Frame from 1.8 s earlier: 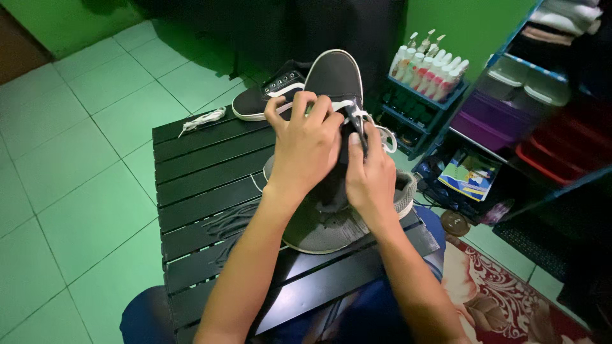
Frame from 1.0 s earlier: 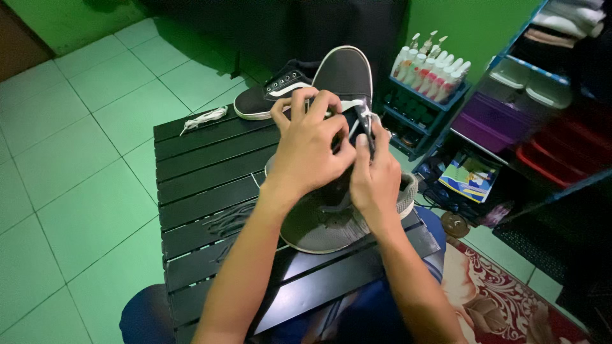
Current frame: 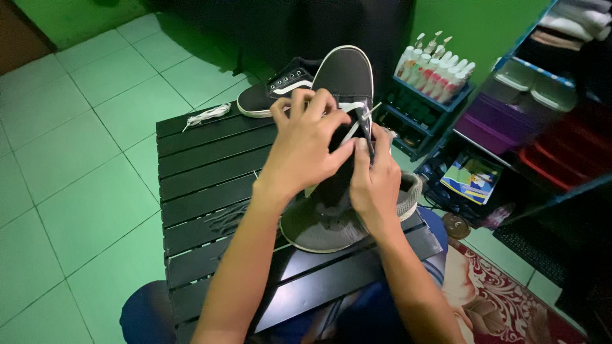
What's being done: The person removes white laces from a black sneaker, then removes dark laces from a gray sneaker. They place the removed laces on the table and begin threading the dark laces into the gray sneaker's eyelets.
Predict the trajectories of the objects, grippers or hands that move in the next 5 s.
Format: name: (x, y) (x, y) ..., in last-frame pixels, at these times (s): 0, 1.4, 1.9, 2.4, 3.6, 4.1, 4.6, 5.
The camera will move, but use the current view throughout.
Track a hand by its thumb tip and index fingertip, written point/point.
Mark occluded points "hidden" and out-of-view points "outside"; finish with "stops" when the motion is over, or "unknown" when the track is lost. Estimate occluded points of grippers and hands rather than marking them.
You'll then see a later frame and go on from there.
black sneaker with white stripe: (344, 118) (364, 114) (356, 116) (346, 110) (348, 108) (349, 106) (339, 103) (351, 109)
white shoelace: (355, 117) (366, 93) (362, 95) (355, 89) (353, 91) (362, 91) (352, 98) (366, 95)
left hand: (355, 144)/(345, 126) (350, 118)/(340, 113) (349, 123)/(344, 105) (340, 109)/(333, 101) (343, 114)/(338, 104) (341, 110)/(335, 101) (326, 104)/(322, 97) (341, 111)/(334, 101)
right hand: (363, 139)/(366, 122) (383, 128)/(390, 113) (360, 110)/(369, 87) (395, 78)/(396, 79) (354, 106)/(358, 93) (376, 97)/(375, 86) (367, 106)/(366, 106) (370, 99)/(375, 81)

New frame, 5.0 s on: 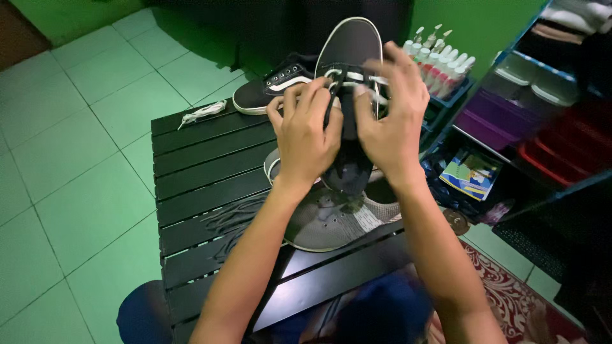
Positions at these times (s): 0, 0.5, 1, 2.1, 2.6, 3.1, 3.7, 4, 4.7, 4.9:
black sneaker with white stripe: (348, 103) (337, 103) (342, 102) (345, 105) (335, 101) (328, 102) (323, 104) stops
white shoelace: (363, 89) (346, 103) (377, 79) (389, 113) (366, 100) (364, 102) (410, 86) (395, 108) (385, 91) (403, 101)
left hand: (338, 106)/(330, 96) (325, 100)/(321, 88) (327, 99)/(323, 90) (329, 101)/(324, 97) (321, 99)/(316, 93) (315, 98)/(310, 91) (300, 94)/(301, 80) stops
right hand: (367, 92)/(372, 74) (355, 110)/(359, 104) (392, 78)/(396, 60) (456, 74)/(442, 89) (377, 84)/(381, 91) (371, 88)/(377, 88) (457, 80)/(447, 86) (448, 74)/(437, 80) (395, 81)/(391, 91) (425, 75)/(417, 87)

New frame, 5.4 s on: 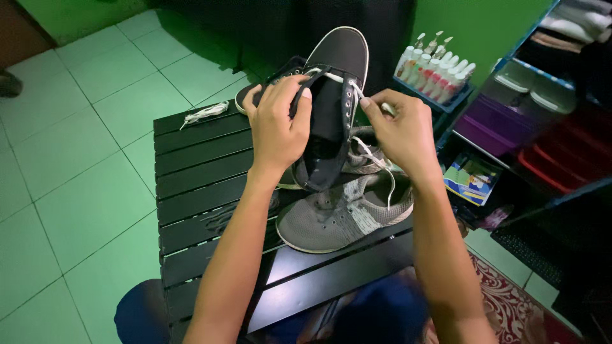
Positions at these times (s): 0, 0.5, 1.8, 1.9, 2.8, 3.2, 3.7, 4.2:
black sneaker with white stripe: (329, 107) (327, 106) (341, 117) (341, 117) (340, 109) (339, 111) (296, 84) (301, 115)
white shoelace: (379, 119) (423, 113) (381, 120) (381, 120) (392, 107) (408, 126) (360, 122) (382, 156)
left hand: (306, 94)/(309, 83) (304, 91)/(306, 81) (326, 105)/(320, 106) (325, 108)/(332, 82) (320, 99)/(322, 79) (318, 101)/(318, 86) (284, 83)/(277, 78) (249, 85)/(243, 81)
right hand: (368, 103)/(374, 102) (464, 84)/(453, 94) (373, 99)/(380, 96) (372, 100)/(378, 99) (379, 96)/(381, 96) (432, 82)/(424, 88) (336, 115)/(342, 116) (343, 88)/(342, 82)

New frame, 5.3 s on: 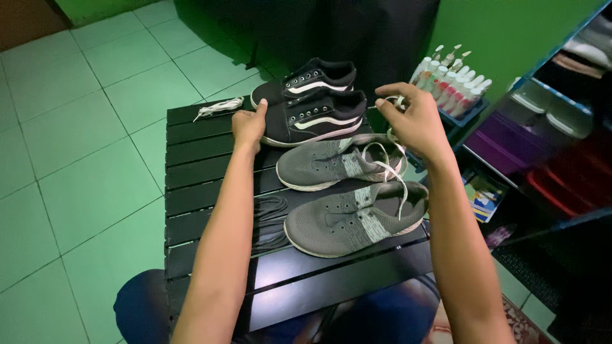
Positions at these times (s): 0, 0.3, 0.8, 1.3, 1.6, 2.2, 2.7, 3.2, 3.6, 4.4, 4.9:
black sneaker with white stripe: (312, 119) (311, 119) (289, 136) stops
white shoelace: (390, 153) (392, 151) (385, 156) (289, 129) (259, 125) (293, 97) (276, 131) (254, 112) (248, 101) (247, 67) (213, 67)
left hand: (265, 102)/(259, 123) (272, 107)/(258, 109) (281, 87)/(280, 90) (264, 120)/(262, 126) (218, 118)/(224, 128) (218, 148)/(223, 149) (251, 123)/(254, 120) (246, 101)/(240, 119) (250, 101)/(244, 113) (226, 64)/(233, 78) outside/(125, 8)
right hand: (380, 103)/(379, 93) (388, 99)/(378, 94) (356, 93)/(346, 90) (299, 129)/(301, 121) (277, 137)/(296, 139) (295, 87)/(293, 95) (255, 116)/(260, 121) (255, 113)/(255, 116) (254, 98)/(256, 105) (267, 72)/(268, 84) (252, 84)/(253, 99)

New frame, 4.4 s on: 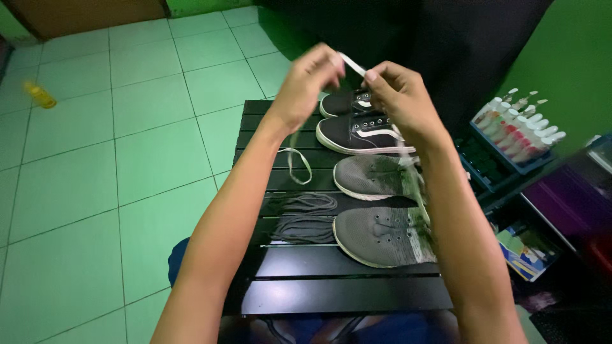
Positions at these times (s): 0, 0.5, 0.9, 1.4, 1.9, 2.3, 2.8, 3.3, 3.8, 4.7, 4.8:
white shoelace: (354, 66) (326, 60) (300, 69) (314, 96) (345, 111) (328, 104) (334, 104) (328, 109) (365, 118) (358, 118) (358, 117)
left hand: (340, 59)/(339, 73) outside (200, 17)/(199, 39) (230, 80)/(233, 91) (353, 134)/(349, 108) (306, 74)/(309, 90) (299, 54)/(313, 75) (299, 74)/(307, 91) (328, 115)/(336, 128) (343, 127)/(350, 123) (343, 126)/(350, 123)
right hand: (369, 74)/(364, 85) (354, 81)/(351, 94) (377, 82)/(373, 97) (385, 84)/(385, 96) (356, 83)/(359, 96) (377, 86)/(375, 108) (353, 99)/(349, 113) (342, 126)/(343, 140) (394, 93)/(379, 114) (363, 113)/(350, 129) (362, 112)/(351, 128)

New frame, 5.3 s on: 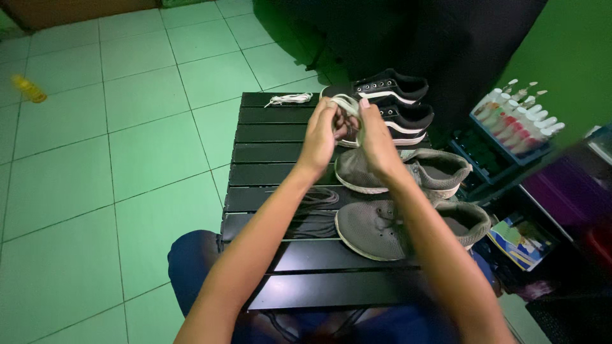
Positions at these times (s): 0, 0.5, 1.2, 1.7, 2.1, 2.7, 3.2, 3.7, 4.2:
white shoelace: (345, 104) (334, 99) (334, 110) (323, 121) (332, 109) (339, 125) (329, 122) (283, 129) (232, 142)
left hand: (332, 103)/(340, 114) (337, 97)/(351, 97) (319, 95)/(335, 98) (299, 92)/(309, 98) (328, 109)/(334, 116) (339, 113)/(333, 127) (323, 114)/(320, 124) (273, 133)/(271, 131) (216, 150)/(219, 143)
right hand: (365, 103)/(354, 119) (341, 115)/(338, 104) (338, 122)/(335, 126) (344, 130)/(336, 128) (339, 130)/(338, 122) (336, 130)/(338, 118) (327, 121)/(329, 120) (296, 130)/(300, 128) (248, 141)/(252, 137)

